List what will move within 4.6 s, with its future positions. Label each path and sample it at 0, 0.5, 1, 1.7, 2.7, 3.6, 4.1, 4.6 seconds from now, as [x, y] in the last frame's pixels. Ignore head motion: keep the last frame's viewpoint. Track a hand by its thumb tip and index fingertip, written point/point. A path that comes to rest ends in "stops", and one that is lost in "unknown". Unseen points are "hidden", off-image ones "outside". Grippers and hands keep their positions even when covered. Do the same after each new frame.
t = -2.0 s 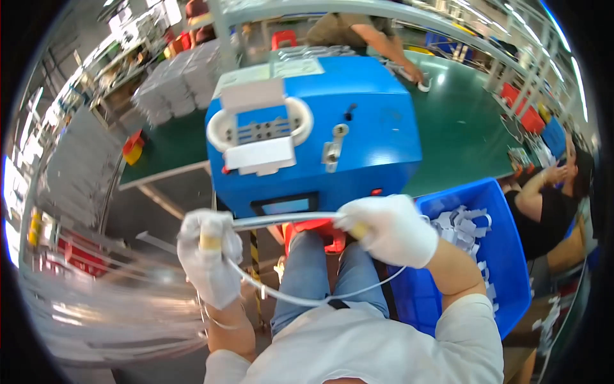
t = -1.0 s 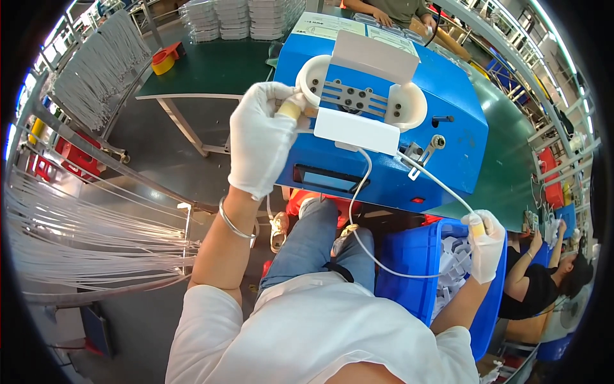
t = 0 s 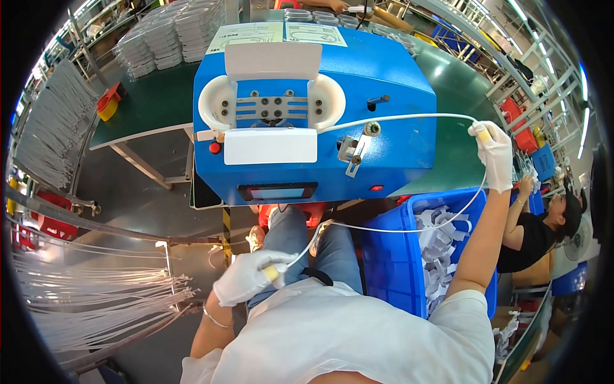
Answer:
white cable: [432, 117] [428, 129] [414, 126] [324, 140] [214, 111] [330, 115] [272, 70] [337, 117]
white paper cable holder: [271, 145] [271, 145] [271, 145] [271, 145] [267, 100] [277, 116] [279, 115] [283, 115]
left hand: [283, 268]/[292, 258] [316, 273]/[322, 256] [311, 276]/[318, 262] [330, 253]/[343, 222] [205, 82]/[217, 70] [252, 76]/[260, 47] [249, 82]/[254, 60] [257, 84]/[253, 68]
right hand: [477, 124]/[472, 131] [475, 145]/[472, 154] [465, 136]/[462, 147] [396, 122]/[400, 124] [317, 88]/[303, 70] [289, 68]/[284, 72] [300, 73]/[288, 64] [271, 72]/[284, 72]

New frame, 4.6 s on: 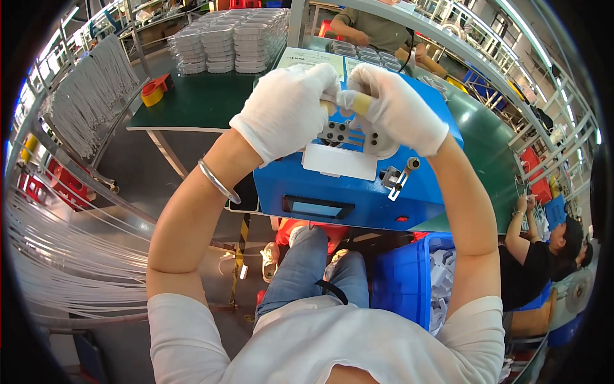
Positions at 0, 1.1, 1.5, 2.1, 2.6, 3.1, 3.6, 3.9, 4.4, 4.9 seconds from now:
white cable: [384, 149] [471, 140] [440, 195] stops
white paper cable holder: [340, 139] [455, 122] [440, 181] stops
white paper cable holder: hidden hidden hidden hidden hidden hidden [444, 259] [435, 259] [381, 148] [347, 135]
left hand: [329, 108]/[328, 94] [358, 255]/[330, 155] [367, 250]/[353, 210] [367, 242]/[345, 220] [397, 262]/[385, 247] [390, 280]/[391, 267] [389, 257]/[398, 241] [409, 231]/[432, 213] [321, 124]/[329, 103] [299, 98]/[298, 89]
right hand: [343, 101]/[351, 103] [477, 144]/[472, 141] [471, 251]/[469, 255] [420, 291]/[416, 291] [434, 290]/[436, 293] [422, 254]/[434, 252] [460, 248]/[455, 248] [450, 208]/[439, 204] [441, 140]/[436, 120] [390, 137]/[393, 115]

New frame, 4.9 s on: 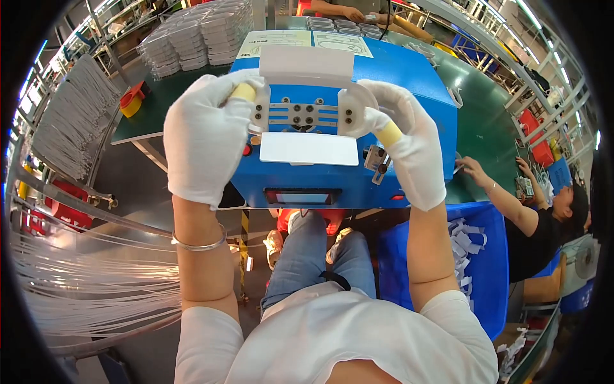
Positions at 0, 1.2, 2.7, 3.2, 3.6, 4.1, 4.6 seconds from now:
white cable: hidden hidden [332, 277] [370, 212] [341, 261] [370, 282] [417, 231]
left hand: [251, 87]/[252, 76] [130, 220]/[120, 216] [128, 277]/[149, 287] [309, 198]/[314, 193] [234, 131]/[240, 133] [253, 125]/[246, 123] [236, 189]/[219, 159]
right hand: [364, 114]/[368, 87] [419, 178]/[408, 170] [467, 216]/[452, 208] [425, 228]/[425, 224] [447, 206]/[446, 208] [476, 185]/[473, 188] [469, 117]/[466, 119]

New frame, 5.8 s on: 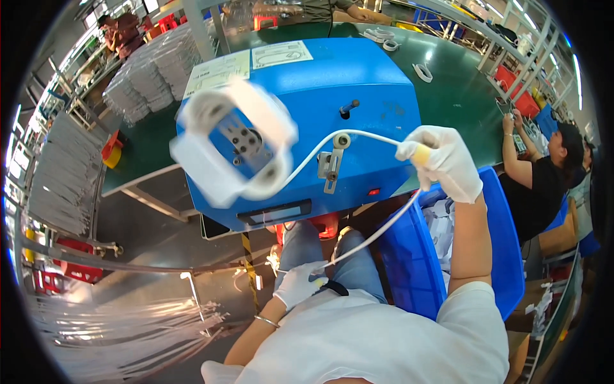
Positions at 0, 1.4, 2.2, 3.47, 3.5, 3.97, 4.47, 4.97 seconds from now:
white paper cable holder: [230, 144] [230, 144] [240, 152] [247, 154] [248, 153] [247, 150] [244, 158] [238, 156]
white cable: [360, 133] [295, 120] [291, 145] [287, 142] [289, 142] [288, 141] [274, 148] [237, 144]
left hand: [324, 281]/[324, 264] [248, 65]/[270, 61] [205, 127]/[208, 114] [218, 120]/[211, 109] [218, 121]/[211, 109] [188, 163]/[188, 139] [208, 189]/[214, 176] [216, 190]/[235, 174]
right hand: [404, 145]/[405, 156] [275, 32]/[275, 30] [259, 114]/[252, 92] [233, 108]/[243, 99] [229, 110]/[243, 103] [221, 100]/[242, 104] [254, 107]/[244, 88] [252, 123]/[250, 118]

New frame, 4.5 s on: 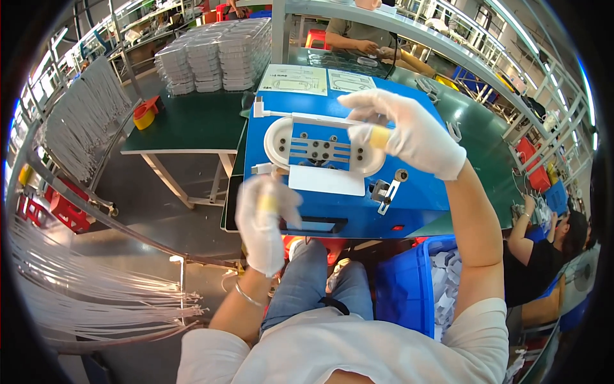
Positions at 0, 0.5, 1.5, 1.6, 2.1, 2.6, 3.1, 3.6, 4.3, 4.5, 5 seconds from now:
white paper cable holder: [326, 161] [305, 159] [437, 84] [456, 134] [460, 182] stops
white cable: [365, 161] [311, 149] [463, 115] [469, 159] [461, 191] stops
white paper cable holder: hidden hidden hidden hidden hidden [471, 238] [344, 155] [326, 150] stops
white cable: hidden hidden hidden hidden hidden hidden hidden hidden hidden [49, 276] [156, 336]
left hand: [274, 179]/[279, 169] [277, 183]/[297, 174] [306, 246]/[289, 178] [276, 261]/[271, 217] [321, 256]/[305, 228] [421, 262]/[426, 245] [294, 135]/[294, 112] [260, 152]/[261, 141] [91, 228]/[76, 230] [47, 260]/[42, 272] [218, 339]/[217, 326]
right hand: [358, 124]/[343, 103] [334, 135]/[329, 129] [453, 102]/[446, 109] [471, 151]/[469, 159] [434, 268]/[436, 270] [472, 258]/[469, 251] [420, 199]/[420, 174] [386, 135]/[377, 116] [419, 136]/[413, 105] [408, 149]/[392, 112] [279, 247]/[264, 210]

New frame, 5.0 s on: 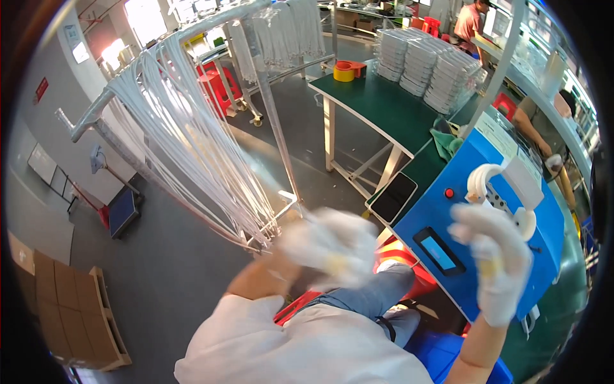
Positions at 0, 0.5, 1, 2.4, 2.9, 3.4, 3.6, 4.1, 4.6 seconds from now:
white cable: [288, 230] [444, 285] [466, 331] [458, 326] [485, 347] [542, 295] [538, 293] [528, 283] [525, 273]
left hand: [347, 274]/[351, 265] [417, 282]/[432, 245] [345, 199]/[341, 222] [471, 184]/[468, 178] [413, 221]/[417, 220] [412, 305]/[417, 307] [406, 315]/[414, 315] [393, 314]/[397, 314] [407, 322]/[411, 324]
right hand: [477, 239]/[467, 212] [479, 312]/[469, 308] outside/[507, 381] [549, 338]/[548, 337] [563, 293]/[561, 297] [548, 338]/[545, 340] [541, 330]/[537, 334] [538, 312]/[533, 316] [535, 309]/[528, 314]

